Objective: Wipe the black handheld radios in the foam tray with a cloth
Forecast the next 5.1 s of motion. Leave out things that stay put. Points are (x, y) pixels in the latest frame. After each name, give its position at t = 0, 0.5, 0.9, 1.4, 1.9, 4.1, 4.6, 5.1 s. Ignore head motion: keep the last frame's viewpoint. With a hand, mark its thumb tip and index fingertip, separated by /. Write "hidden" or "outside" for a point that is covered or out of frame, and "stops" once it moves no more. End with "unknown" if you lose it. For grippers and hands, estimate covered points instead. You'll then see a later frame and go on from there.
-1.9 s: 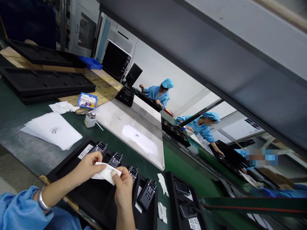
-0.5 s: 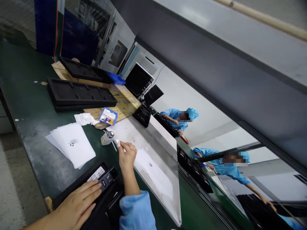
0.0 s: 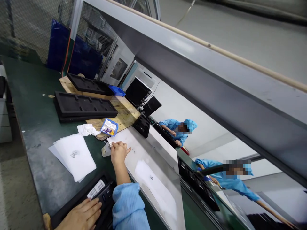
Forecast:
white wiping cloth: (111, 142) (120, 148) (115, 180) (119, 193) (120, 198) hidden outside (133, 205)
left hand: (94, 218)/(103, 211) (92, 220)/(105, 211) (90, 224)/(105, 212) stops
right hand: (114, 146)/(111, 144) (123, 152)/(120, 150) (122, 183)/(115, 180) (126, 191)/(117, 190) (128, 200)/(119, 198) unknown

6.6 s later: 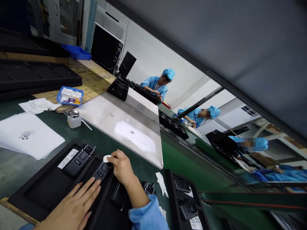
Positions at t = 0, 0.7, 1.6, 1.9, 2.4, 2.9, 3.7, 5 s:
white wiping cloth: (106, 158) (96, 178) (135, 179) (123, 174) (124, 172) (131, 187) (127, 201) (163, 203)
left hand: (87, 205)/(103, 189) (90, 210)/(97, 196) (90, 216)/(104, 206) outside/(124, 213) (111, 228)/(129, 211) (110, 228)/(125, 212) outside/(119, 216) outside/(148, 221)
right hand: (112, 158)/(104, 158) (103, 179)/(96, 173) (143, 183)/(133, 179) (132, 172)/(122, 173) (134, 173)/(125, 173) (141, 192)/(132, 185) (139, 208)/(127, 202) (171, 208)/(161, 202)

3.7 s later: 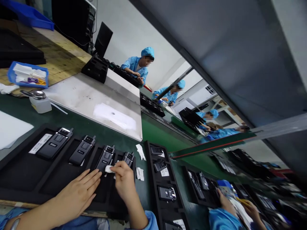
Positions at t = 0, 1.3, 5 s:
white wiping cloth: (109, 169) (140, 165) hidden
black handheld radio: (54, 144) (54, 144) (44, 161)
left hand: (97, 192)/(103, 181) (123, 194)/(128, 179) (31, 154)/(56, 138)
right hand: (119, 171)/(109, 169) (146, 166)/(138, 164) unknown

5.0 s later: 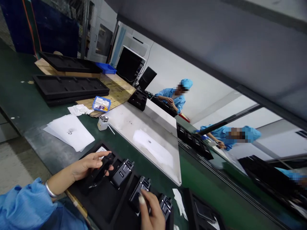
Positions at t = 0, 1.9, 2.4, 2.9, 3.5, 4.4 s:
white wiping cloth: hidden (129, 154) hidden hidden (135, 224) (133, 179)
black handheld radio: (100, 171) (97, 159) stops
black handheld radio: (121, 174) (121, 174) (125, 169) (127, 185) (125, 194) (116, 200)
left hand: (102, 163)/(111, 154) (83, 171)/(87, 173) (125, 176)/(132, 159) (127, 189)/(132, 173) (122, 193)/(129, 183) (116, 192)/(122, 183)

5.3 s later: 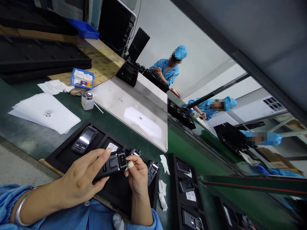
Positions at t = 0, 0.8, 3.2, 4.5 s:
white wiping cloth: (130, 165) hidden (141, 194) (136, 193)
black handheld radio: (109, 165) (118, 151) stops
left hand: (104, 168)/(110, 151) (119, 154)/(115, 134) unknown

